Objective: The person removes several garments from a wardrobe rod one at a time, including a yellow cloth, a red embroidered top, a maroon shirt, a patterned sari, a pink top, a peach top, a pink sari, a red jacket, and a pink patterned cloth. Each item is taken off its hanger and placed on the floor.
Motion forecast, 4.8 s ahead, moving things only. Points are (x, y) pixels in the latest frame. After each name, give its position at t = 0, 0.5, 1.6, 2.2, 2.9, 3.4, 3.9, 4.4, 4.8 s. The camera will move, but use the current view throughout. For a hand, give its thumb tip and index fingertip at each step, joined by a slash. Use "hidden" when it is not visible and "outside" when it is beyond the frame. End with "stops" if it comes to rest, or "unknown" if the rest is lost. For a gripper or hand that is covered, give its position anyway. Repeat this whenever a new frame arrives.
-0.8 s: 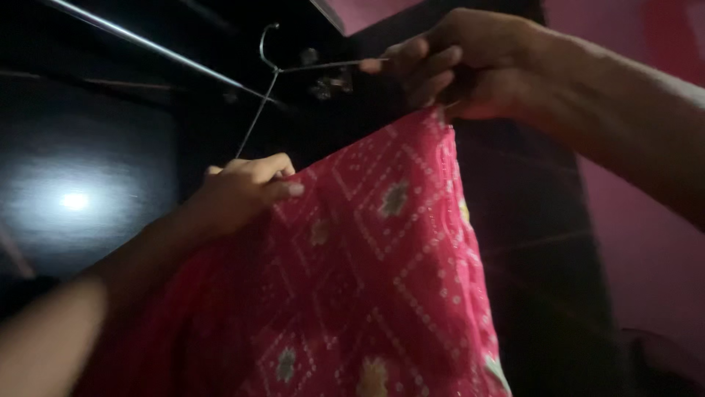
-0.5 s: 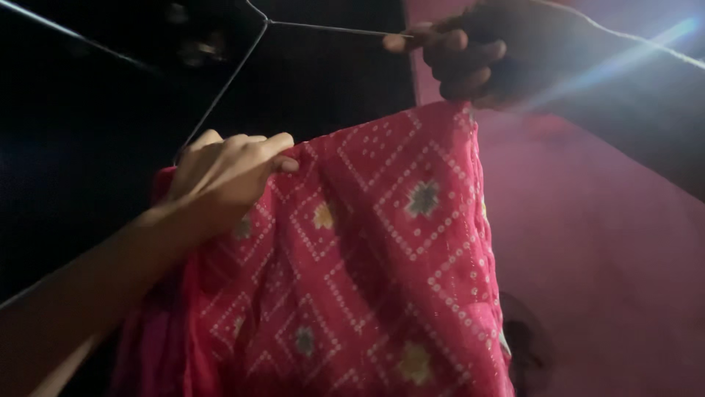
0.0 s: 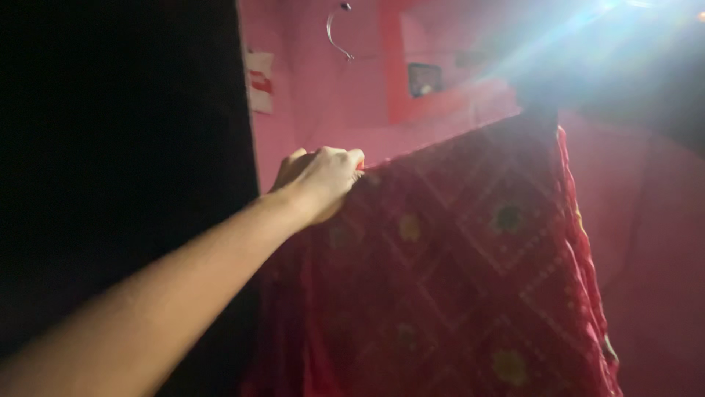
pink patterned cloth on a wire hanger: (435, 281) (520, 329) outside outside outside stops
left hand: (358, 171)/(352, 171) (454, 156)/(474, 198) outside outside outside (427, 355)/(445, 335) (400, 367)/(415, 339) (317, 370)/(336, 336) outside/(205, 368)
right hand: (486, 88)/(455, 99) (555, 209)/(533, 209) outside outside outside (513, 341)/(498, 326) (502, 322)/(481, 310) (414, 326)/(391, 313) (302, 341)/(277, 330)

